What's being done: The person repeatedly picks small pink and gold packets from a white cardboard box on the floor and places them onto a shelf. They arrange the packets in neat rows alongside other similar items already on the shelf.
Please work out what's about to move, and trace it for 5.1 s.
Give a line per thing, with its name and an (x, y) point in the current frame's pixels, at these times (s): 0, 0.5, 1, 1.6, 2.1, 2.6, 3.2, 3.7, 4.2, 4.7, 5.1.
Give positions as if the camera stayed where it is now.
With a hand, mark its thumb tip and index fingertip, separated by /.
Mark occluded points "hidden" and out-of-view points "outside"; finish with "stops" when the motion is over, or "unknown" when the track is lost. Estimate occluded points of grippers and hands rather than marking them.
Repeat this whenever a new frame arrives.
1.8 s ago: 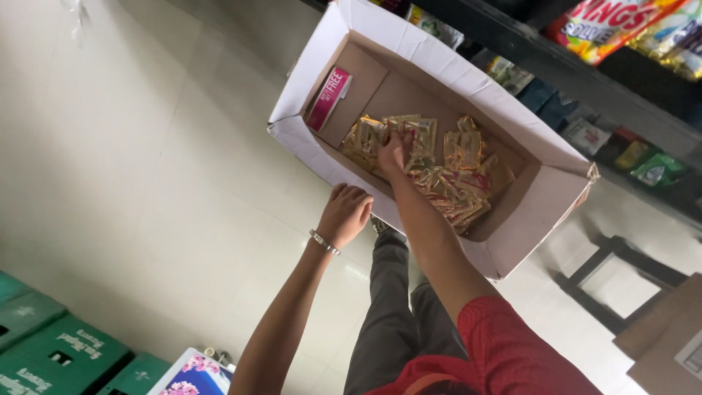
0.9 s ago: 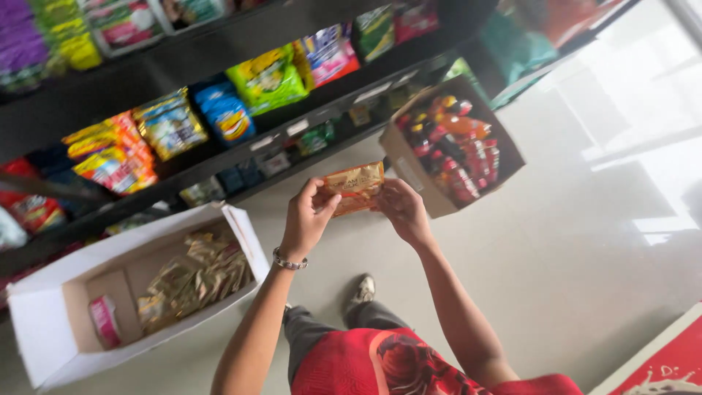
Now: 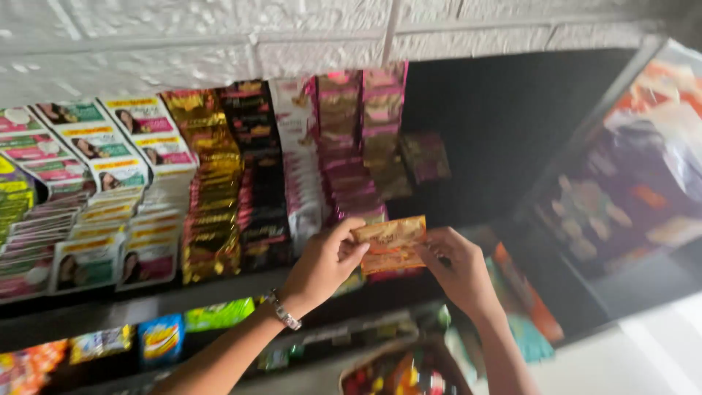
gold and orange sachet: (392, 244) (414, 144) (392, 177) stops
left hand: (366, 241)/(364, 221) (393, 131)/(391, 129) (372, 161)/(367, 161) (374, 177)/(371, 171) outside outside outside outside outside outside outside
right hand: (420, 246)/(425, 235) (431, 142)/(437, 137) (398, 184)/(405, 158) (398, 182)/(406, 172) outside outside outside outside outside outside outside

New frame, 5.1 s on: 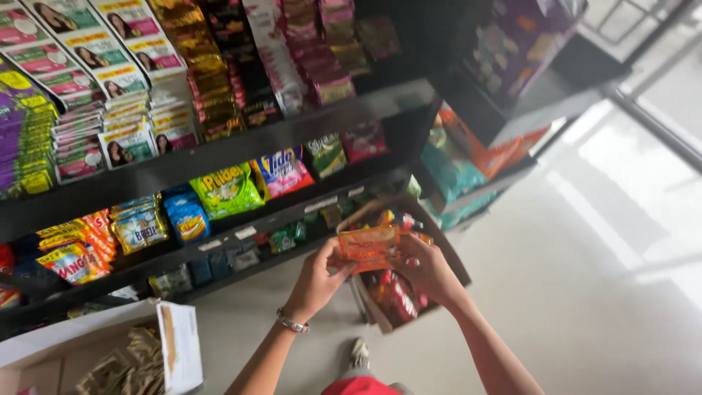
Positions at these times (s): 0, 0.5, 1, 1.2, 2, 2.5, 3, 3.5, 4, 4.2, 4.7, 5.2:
gold and orange sachet: (369, 249) (384, 139) (368, 32) (357, 48) (353, 62) (355, 67) stops
gold and orange sachet: hidden hidden hidden hidden hidden hidden hidden hidden hidden hidden outside (34, 384)
left hand: (355, 265)/(349, 250) (372, 149)/(364, 140) (358, 41)/(347, 15) (347, 54)/(342, 47) (333, 56)/(330, 49) (323, 106)/(325, 103) outside outside outside outside outside outside
right hand: (389, 260)/(392, 245) (400, 145)/(399, 135) (379, 33)/(382, 3) (366, 48)/(362, 19) (359, 65)/(364, 61) (370, 95)/(362, 89) (234, 336)/(227, 341) outside outside outside outside/(48, 390) outside/(41, 385)

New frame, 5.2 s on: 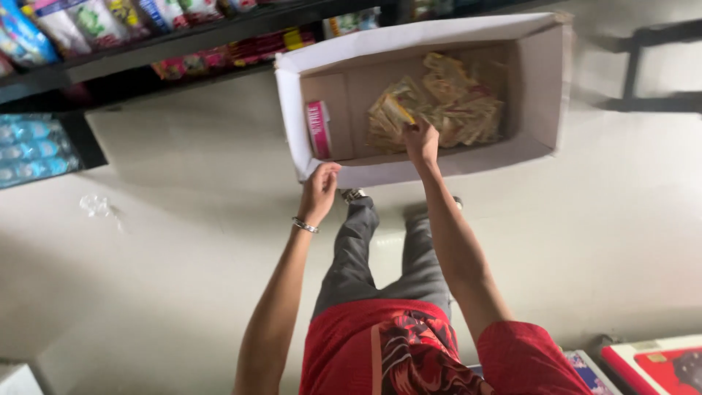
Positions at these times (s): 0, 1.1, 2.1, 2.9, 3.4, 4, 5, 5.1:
gold and orange sachet: (399, 114) outside outside hidden hidden hidden hidden hidden
left hand: (335, 174)/(337, 168) outside unknown
right hand: (402, 129)/(405, 117) outside outside unknown

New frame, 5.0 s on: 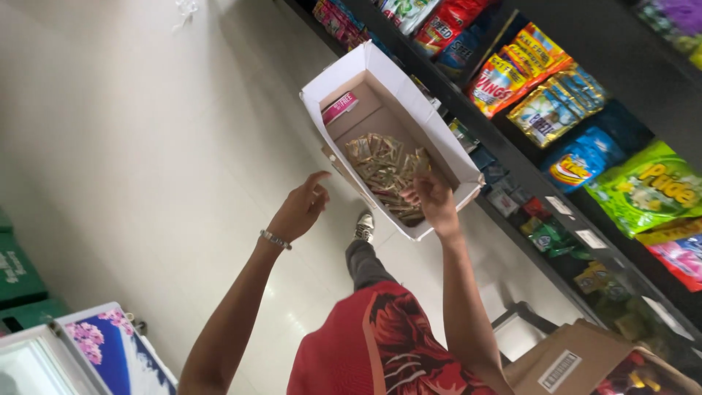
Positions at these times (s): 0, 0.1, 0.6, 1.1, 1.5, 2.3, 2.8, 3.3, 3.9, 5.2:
gold and orange sachet: hidden hidden hidden (355, 137) (359, 114) outside outside outside outside outside
left hand: (325, 196)/(328, 175) (326, 166)/(329, 150) (330, 99)/(333, 97) (327, 100)/(332, 101) (369, 107)/(370, 113) outside outside outside outside outside
right hand: (417, 182)/(412, 177) (404, 159)/(400, 155) (366, 147)/(370, 146) (364, 142)/(363, 143) (365, 125)/(373, 124) outside outside outside outside outside

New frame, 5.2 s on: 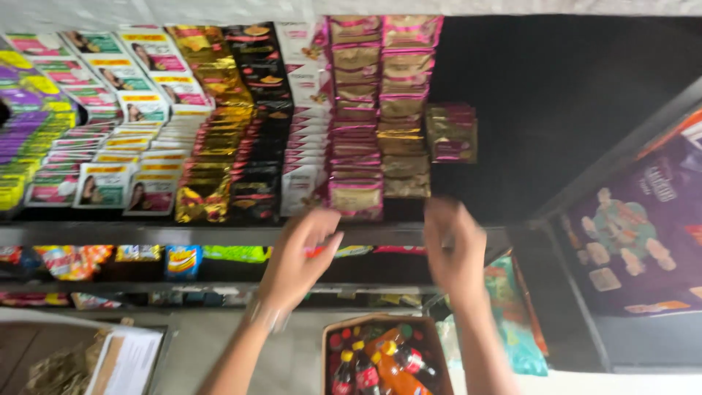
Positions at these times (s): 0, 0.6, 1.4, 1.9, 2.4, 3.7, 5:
gold and orange sachet: hidden hidden hidden hidden (71, 341) outside (332, 378)
left hand: (340, 238)/(334, 221) outside outside outside outside outside (280, 380)/(280, 367)
right hand: (429, 223)/(431, 206) outside outside (67, 367)/(79, 363) (64, 342)/(74, 335) outside outside/(359, 367)

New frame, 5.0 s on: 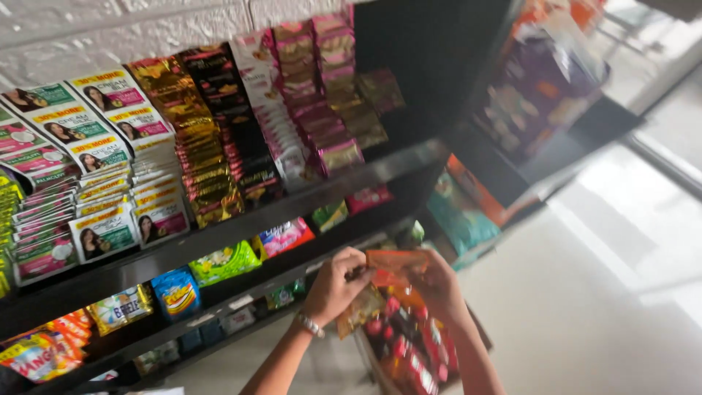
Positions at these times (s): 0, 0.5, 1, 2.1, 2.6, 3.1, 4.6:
gold and orange sachet: (396, 269) (406, 170) (377, 122) (379, 143) hidden hidden hidden
gold and orange sachet: (360, 311) (400, 201) (362, 149) (380, 124) (382, 130) hidden hidden
left hand: (374, 271)/(368, 267) (394, 171)/(389, 171) (362, 121)/(350, 123) (367, 121)/(366, 116) (372, 141)/(369, 138) (281, 388)/(275, 381) outside
right hand: (409, 273)/(410, 252) (416, 168)/(414, 152) (383, 121)/(382, 100) (385, 137)/(389, 123) (383, 130)/(386, 109) (313, 329)/(307, 328) outside

